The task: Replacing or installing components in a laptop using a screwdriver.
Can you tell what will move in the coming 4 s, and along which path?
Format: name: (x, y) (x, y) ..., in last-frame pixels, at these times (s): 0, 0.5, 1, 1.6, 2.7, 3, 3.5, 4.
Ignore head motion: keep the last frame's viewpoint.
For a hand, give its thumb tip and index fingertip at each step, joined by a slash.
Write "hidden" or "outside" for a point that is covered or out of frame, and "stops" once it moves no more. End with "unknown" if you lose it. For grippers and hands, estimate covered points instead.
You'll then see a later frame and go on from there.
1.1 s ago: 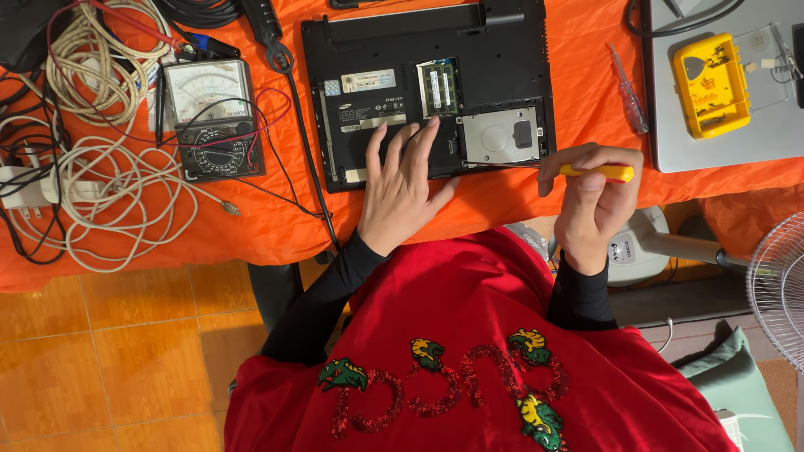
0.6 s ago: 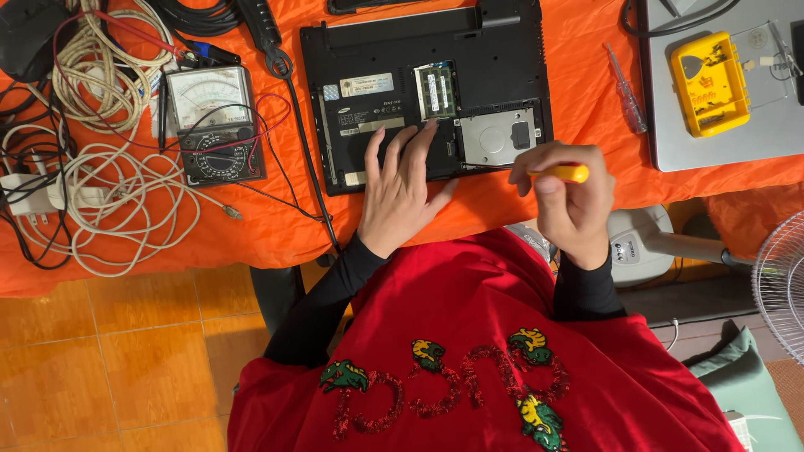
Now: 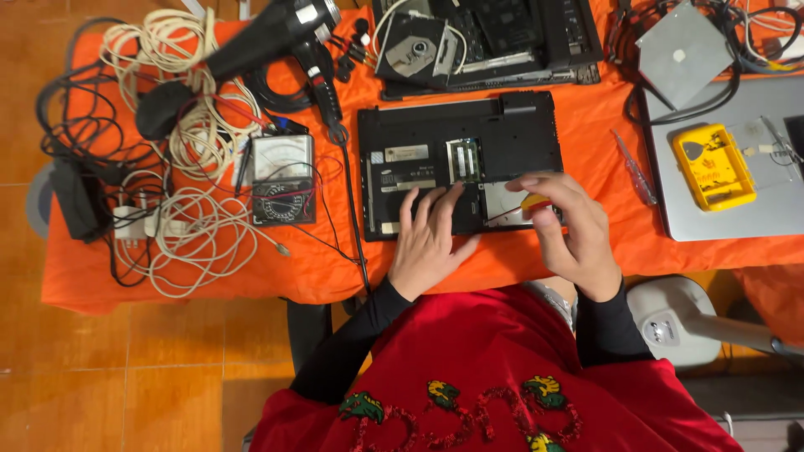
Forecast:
left hand: (477, 237)/(455, 188) (477, 239)/(453, 191) (469, 242)/(440, 190) (395, 197)/(366, 155) (401, 189)/(368, 145) (402, 188)/(370, 145) stops
right hand: (538, 204)/(527, 183) (537, 197)/(543, 185) (537, 211)/(535, 198) (531, 215)/(525, 199) (530, 207)/(529, 188) (528, 211)/(526, 191) (529, 202)/(533, 187) (524, 207)/(534, 191)

